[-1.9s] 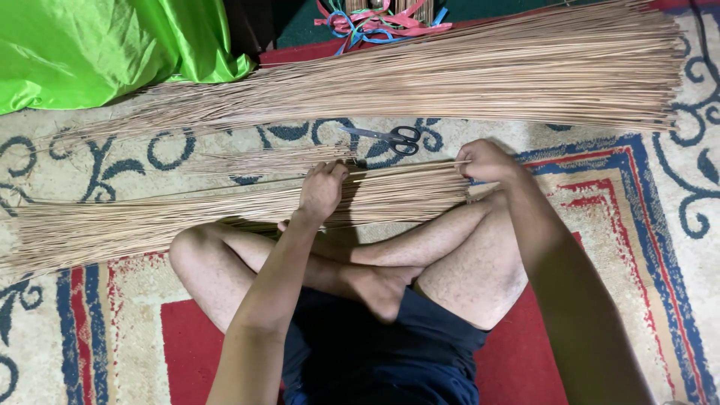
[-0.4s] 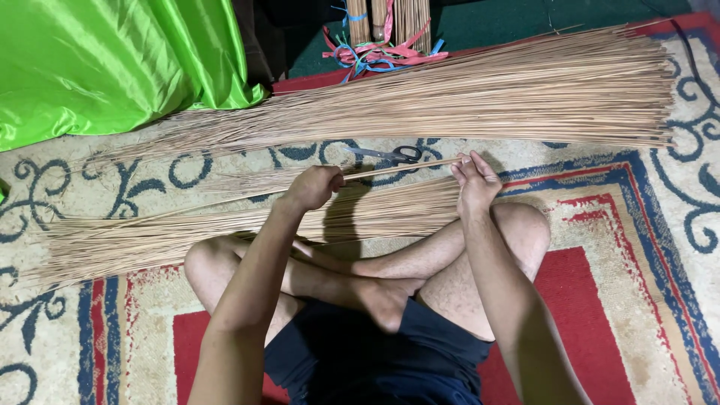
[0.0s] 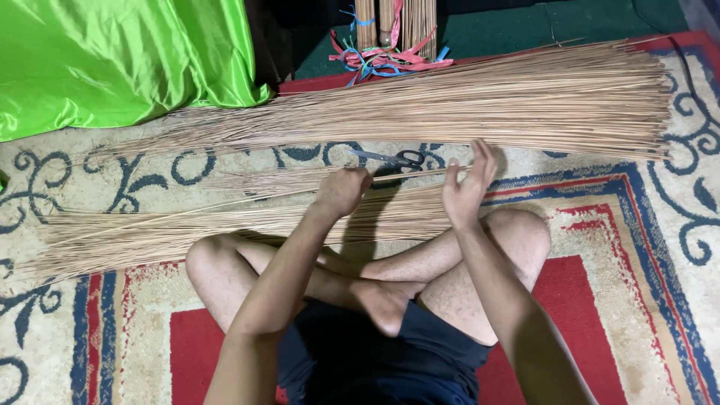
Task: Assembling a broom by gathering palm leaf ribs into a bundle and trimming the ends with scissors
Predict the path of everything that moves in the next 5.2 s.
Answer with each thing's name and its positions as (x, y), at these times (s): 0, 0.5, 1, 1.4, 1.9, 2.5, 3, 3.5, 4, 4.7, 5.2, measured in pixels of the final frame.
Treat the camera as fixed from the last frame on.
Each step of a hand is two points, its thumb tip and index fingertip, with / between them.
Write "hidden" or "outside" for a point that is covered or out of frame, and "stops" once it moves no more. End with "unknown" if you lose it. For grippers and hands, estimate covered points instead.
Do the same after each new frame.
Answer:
thin bunch of palm leaf ribs: (276, 194) (288, 189) (319, 194) (351, 196) (382, 200) (413, 197) (424, 197) (458, 197) (483, 199) (495, 193) (485, 196)
left hand: (363, 192)/(364, 193) (366, 193)/(373, 192) (338, 200)/(349, 200) (349, 209)/(356, 208) (346, 210)/(356, 206) (346, 209)/(355, 208) (334, 210)/(345, 205) (328, 210)/(337, 207) (338, 204)/(345, 198) (339, 189)/(335, 178) (328, 191)/(327, 182)
right hand: (456, 157)/(473, 140) (398, 192)/(395, 191) (420, 197)/(416, 193) (394, 206)/(389, 204) (393, 208)/(389, 204) (383, 206)/(380, 204) (402, 204)/(398, 202) (424, 200)/(423, 200) (363, 202)/(362, 203) (363, 190)/(361, 200) (410, 171)/(414, 158)

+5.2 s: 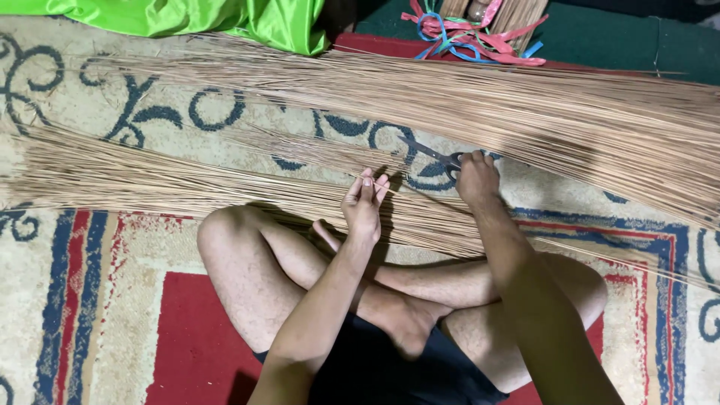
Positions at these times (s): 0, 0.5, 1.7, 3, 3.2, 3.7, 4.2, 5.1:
black-handled scissors: (443, 159) (455, 176) (412, 165) (404, 165) (406, 165) (406, 166) (399, 168) (445, 156)
thin bunch of palm leaf ribs: (546, 240) (553, 255) (489, 262) (486, 262) (487, 263) (486, 263) (510, 274) (543, 250)
left hand: (367, 181)/(368, 171) (375, 183)/(366, 176) (387, 188)/(379, 179) (388, 188)/(380, 178) (388, 188)/(380, 178) (388, 188)/(380, 179) (385, 193)/(381, 184) (371, 189)/(370, 182)
right hand: (455, 175)/(464, 162) (469, 194)/(473, 182) (417, 165)/(436, 173) (412, 182)/(435, 169) (416, 177)/(436, 167) (412, 175)/(433, 163) (401, 182)/(415, 160) (459, 173)/(462, 169)

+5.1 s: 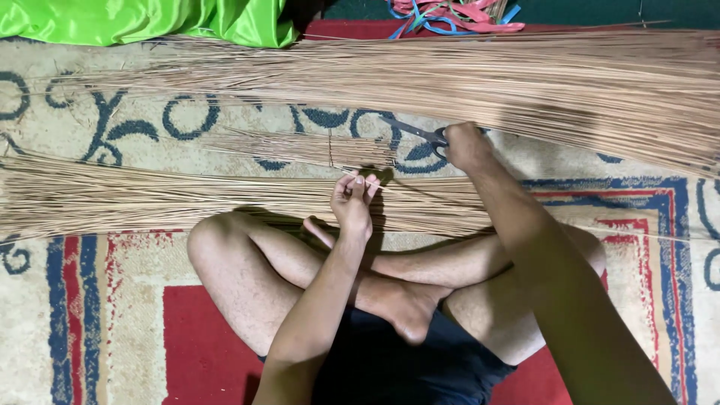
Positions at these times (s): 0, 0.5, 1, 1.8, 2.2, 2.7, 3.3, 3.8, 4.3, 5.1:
thin bunch of palm leaf ribs: (538, 220) (516, 202) (492, 199) (419, 201) (365, 189) hidden hidden hidden hidden hidden
left hand: (358, 179)/(356, 172) (291, 155)/(291, 152) (372, 206)/(380, 187) (392, 208)/(397, 202) (300, 200)/(303, 192) (352, 209)/(361, 202) (343, 207)/(346, 201) (345, 204)/(345, 193) (365, 210)/(352, 184) (365, 211)/(354, 183)
right hand: (446, 152)/(448, 147) (448, 187)/(445, 195) (407, 204)/(403, 205) (416, 213)/(406, 209) (454, 203)/(447, 194) (435, 208)/(428, 202) (420, 205)/(419, 205) (472, 178)/(470, 167) (526, 168)/(510, 190) (498, 184)/(489, 184)

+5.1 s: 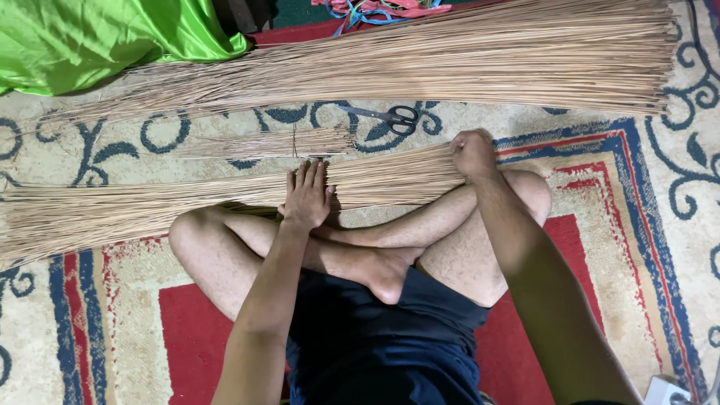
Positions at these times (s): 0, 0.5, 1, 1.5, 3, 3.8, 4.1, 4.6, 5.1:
thin bunch of palm leaf ribs: hidden hidden hidden hidden hidden (350, 92) (346, 92) (334, 119) (345, 142)
left hand: (334, 187)/(322, 165) (335, 187)/(322, 165) (335, 188)/(321, 165) (334, 186)/(323, 165) (304, 136)/(292, 135) (294, 142)/(290, 135) (299, 136)/(293, 125) (315, 131)/(323, 121) (324, 150)/(327, 145)
right hand: (456, 147)/(448, 148) (454, 157)/(447, 162) (459, 156)/(454, 154) (463, 130)/(463, 141) (342, 116)/(343, 108) (334, 102)/(335, 98) (330, 104)/(331, 99) (343, 124)/(344, 117) (386, 144)/(384, 143)

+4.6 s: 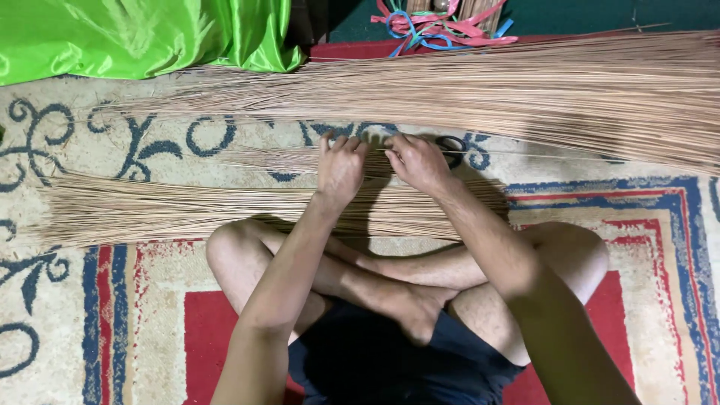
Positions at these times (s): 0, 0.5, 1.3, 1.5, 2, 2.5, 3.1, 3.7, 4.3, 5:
thin bunch of palm leaf ribs: (380, 147) (388, 171) (335, 185) (332, 186) (307, 187) (304, 190) (285, 184) (285, 183) (283, 171) (286, 162)
left hand: (359, 157)/(368, 147) (366, 180)/(370, 174) (386, 195)/(383, 191) (393, 188)/(391, 186) (369, 188)/(370, 187) (361, 196)/(360, 194) (346, 184)/(354, 179) (352, 181)/(356, 175) (362, 175)/(362, 175) (364, 167)/(362, 166)
right hand: (389, 154)/(391, 147) (429, 178)/(427, 175) (420, 188)/(419, 185) (420, 190)/(420, 186) (494, 190)/(490, 184) (493, 200)/(491, 198) (509, 183)/(505, 175) (513, 170)/(513, 162) (515, 165)/(522, 161) (515, 166)/(519, 162)

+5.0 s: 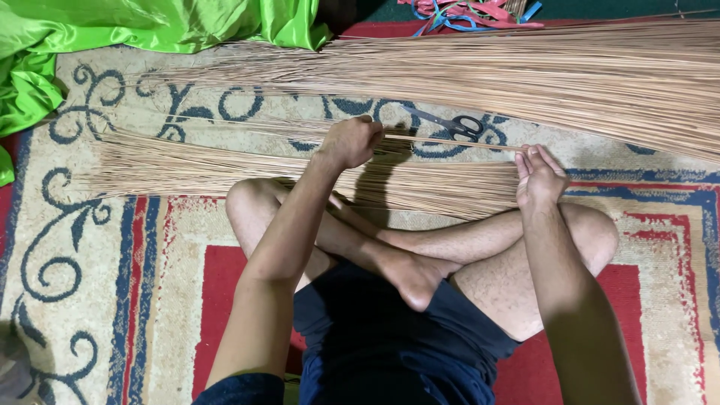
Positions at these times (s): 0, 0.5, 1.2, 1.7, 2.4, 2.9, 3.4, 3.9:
thin bunch of palm leaf ribs: (306, 129) (306, 130) (316, 135) (315, 137) (314, 137) (310, 140) (325, 160) (324, 167)
left hand: (379, 137)/(377, 138) (377, 137)/(379, 138) (378, 142)/(382, 146) (380, 139)/(383, 144) (382, 139)/(381, 145) (381, 147)/(378, 147) (378, 164)/(378, 166) (384, 178)/(386, 177)
right hand: (531, 147)/(537, 144) (532, 147)/(536, 145) (534, 152)/(538, 147) (532, 151)/(535, 148) (531, 153)/(536, 148) (532, 151)/(539, 148) (532, 155)/(535, 150) (521, 187)/(516, 180)

